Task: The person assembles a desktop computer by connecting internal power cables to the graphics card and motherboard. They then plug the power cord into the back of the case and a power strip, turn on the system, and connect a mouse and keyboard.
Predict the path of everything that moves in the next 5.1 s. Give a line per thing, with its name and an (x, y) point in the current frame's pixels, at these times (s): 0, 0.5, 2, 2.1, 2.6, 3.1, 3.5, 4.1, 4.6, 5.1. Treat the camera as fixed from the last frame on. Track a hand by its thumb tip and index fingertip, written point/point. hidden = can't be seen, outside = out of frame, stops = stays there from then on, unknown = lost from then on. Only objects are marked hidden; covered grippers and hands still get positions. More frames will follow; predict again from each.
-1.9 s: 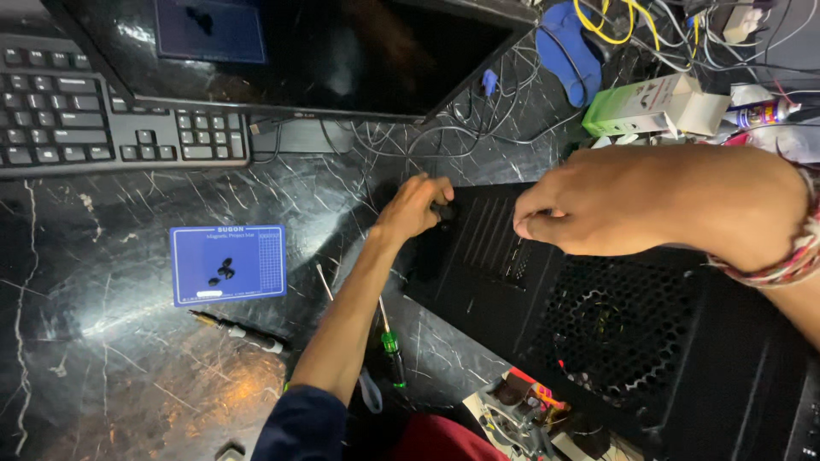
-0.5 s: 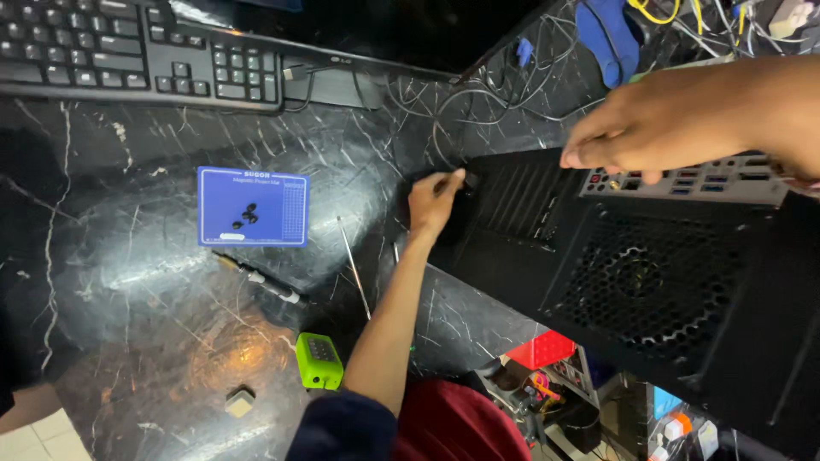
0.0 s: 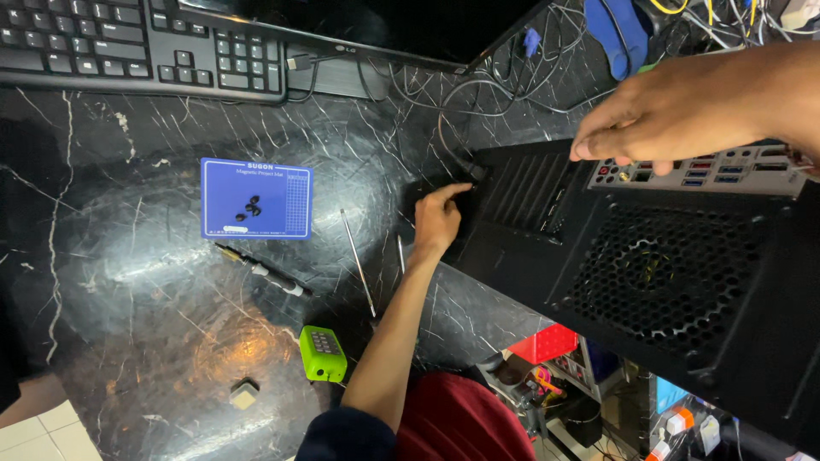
VGA cable with blue connector: (530, 41) (530, 41) (530, 41) (530, 41) (530, 41) (530, 41) (530, 41) (530, 41) (531, 54) (531, 59)
black HDMI-to-VGA adapter: hidden hidden hidden hidden hidden (367, 139) (390, 188) hidden hidden hidden
left hand: (447, 207)/(470, 184) (447, 208)/(468, 188) (469, 173)/(468, 169) (462, 171)/(459, 166) (310, 99)/(304, 49) (378, 141)/(377, 139) (402, 189)/(399, 182) (536, 113)/(532, 107) (530, 112)/(525, 93) (487, 132)/(509, 115)
right hand: (579, 156)/(571, 149) (574, 160)/(572, 161) (598, 122)/(592, 129) (610, 114)/(608, 122) (618, 80)/(594, 101) (523, 79)/(495, 84) (431, 104)/(426, 104) (607, 59)/(592, 79) (552, 106)/(533, 62) (534, 107)/(521, 59)

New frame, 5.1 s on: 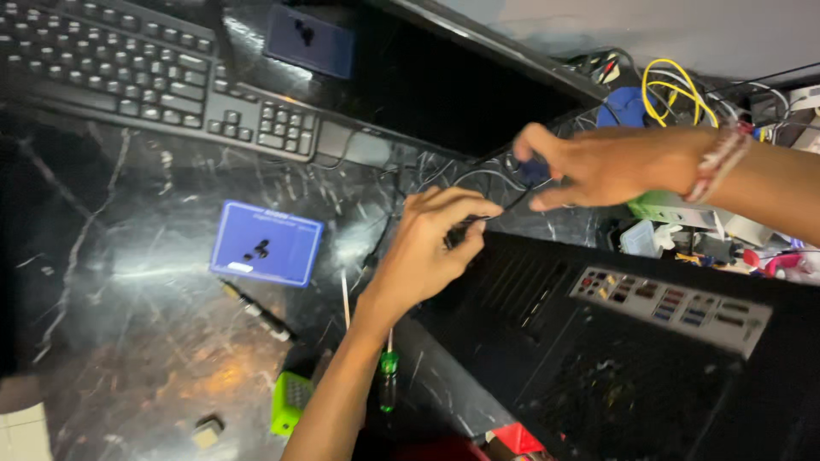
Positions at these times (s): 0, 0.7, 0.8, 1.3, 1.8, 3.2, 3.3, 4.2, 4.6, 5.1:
VGA cable with blue connector: (528, 169) (332, 250) (328, 247) (353, 249) (358, 243) (357, 233) (357, 233) (357, 247) (352, 234) (360, 231)
black HDMI-to-VGA adapter: hidden (361, 256) (326, 232) (374, 254) (385, 286) (373, 254) (373, 254) (371, 269) (370, 254) (394, 230)
left hand: (479, 225)/(500, 214) (348, 264)/(353, 251) (338, 258)/(340, 247) (344, 242)/(339, 228) (351, 239)/(352, 222) (352, 225)/(351, 210) (350, 227)/(354, 210) (356, 247)/(355, 233) (359, 226)/(345, 201) (411, 297)/(404, 293)
right hand: (529, 207)/(524, 162) (309, 228)/(319, 236) (325, 219)/(330, 218) (366, 256)/(374, 253) (386, 313)/(383, 309) (370, 268)/(378, 251) (370, 267)/(378, 250) (370, 270)/(375, 264) (368, 268)/(377, 252) (454, 254)/(451, 246)

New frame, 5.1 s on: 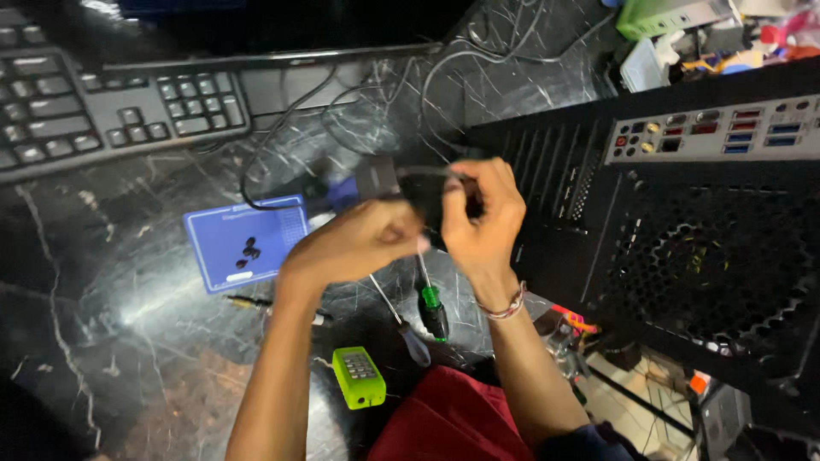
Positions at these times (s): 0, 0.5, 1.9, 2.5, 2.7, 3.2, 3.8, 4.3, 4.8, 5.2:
VGA cable with blue connector: (341, 193) (379, 179) stops
black HDMI-to-VGA adapter: (377, 177) (362, 151) (400, 145) (410, 172) stops
left hand: (429, 248)/(418, 243) (493, 163)/(507, 167) (567, 156)/(573, 134) (487, 258)/(499, 253) (541, 344)/(536, 341) (777, 391)/(781, 383) outside outside outside outside
right hand: (456, 179)/(449, 173) (429, 125)/(431, 122) (505, 212)/(498, 201) (503, 287)/(502, 270) (551, 370)/(548, 341) (782, 396)/(785, 375) outside outside outside outside

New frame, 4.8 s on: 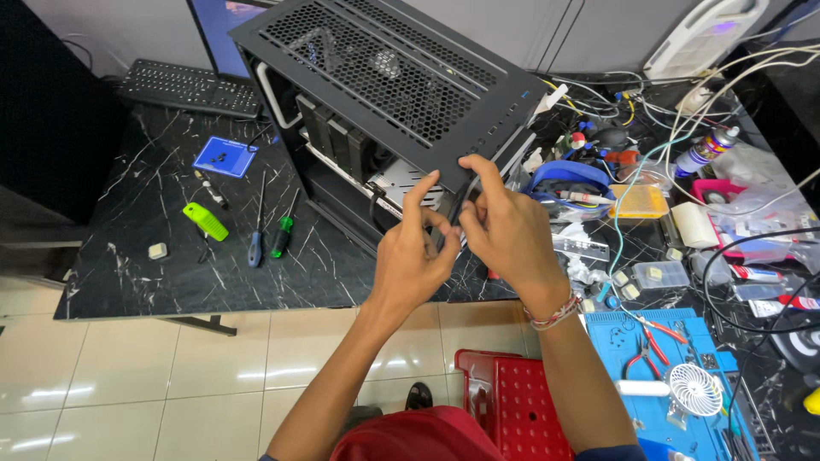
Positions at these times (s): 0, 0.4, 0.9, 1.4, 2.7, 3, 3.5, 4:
left hand: (451, 237)/(435, 179) (452, 243)/(431, 179) (434, 232)/(435, 255) (374, 260)/(382, 258) (178, 240)/(218, 199) (234, 257)/(267, 220) (234, 275)/(262, 235) (237, 295)/(265, 252)
right hand: (470, 211)/(460, 165) (468, 211)/(463, 167) (463, 229)/(461, 246) (399, 259)/(393, 260) (277, 269)/(306, 232) (299, 273)/(328, 230) (285, 287)/(309, 242) (273, 300)/(293, 261)

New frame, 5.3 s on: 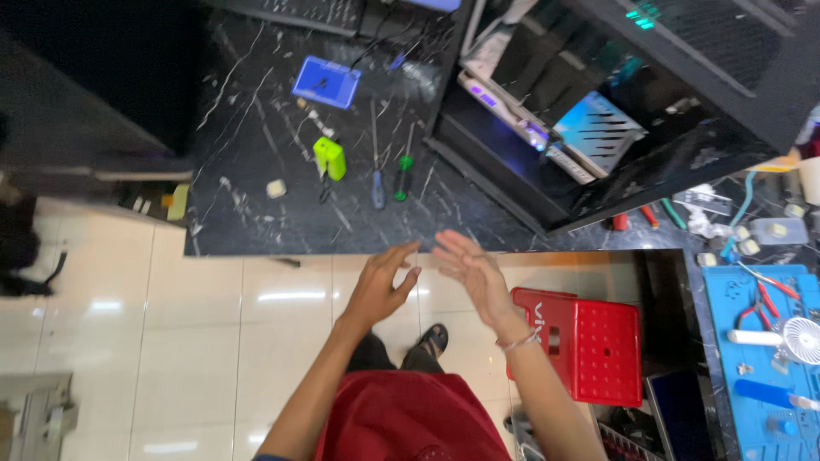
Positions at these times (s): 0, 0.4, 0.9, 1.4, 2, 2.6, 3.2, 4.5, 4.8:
small white cube-shaped part: (275, 188) (275, 188) (275, 188) (275, 188) (326, 212) (389, 242) (518, 318) outside outside
left hand: (417, 272)/(421, 248) (319, 250)/(313, 211) (279, 250)/(275, 197) (277, 249)/(282, 188) (305, 225)/(309, 196) (388, 260)/(401, 236) (502, 323)/(523, 308) outside (726, 460)/outside
right hand: (466, 259)/(445, 232) (392, 247)/(401, 217) (378, 246)/(390, 214) (377, 246)/(389, 214) (376, 245)/(393, 212) (401, 248)/(402, 239) (510, 325)/(520, 298) (689, 455)/(697, 420) (700, 453)/(713, 423)

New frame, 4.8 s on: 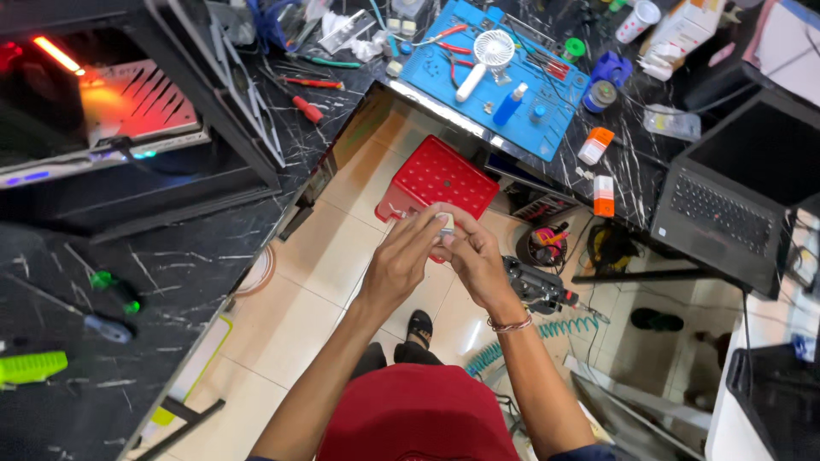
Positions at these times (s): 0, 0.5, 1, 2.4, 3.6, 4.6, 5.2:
small white cube-shaped part: (446, 224) (475, 201) (546, 152) (534, 131) hidden hidden hidden
left hand: (435, 237)/(448, 217) (464, 212)/(478, 195) (539, 161)/(543, 142) (492, 153)/(502, 162) (164, 404)/(157, 397) (111, 460)/(60, 412) outside/(54, 414)
right hand: (444, 237)/(438, 204) (473, 222)/(473, 191) (544, 162)/(538, 146) (515, 173)/(511, 169) (190, 334)/(178, 322) (206, 335)/(169, 271) (216, 331)/(177, 266)

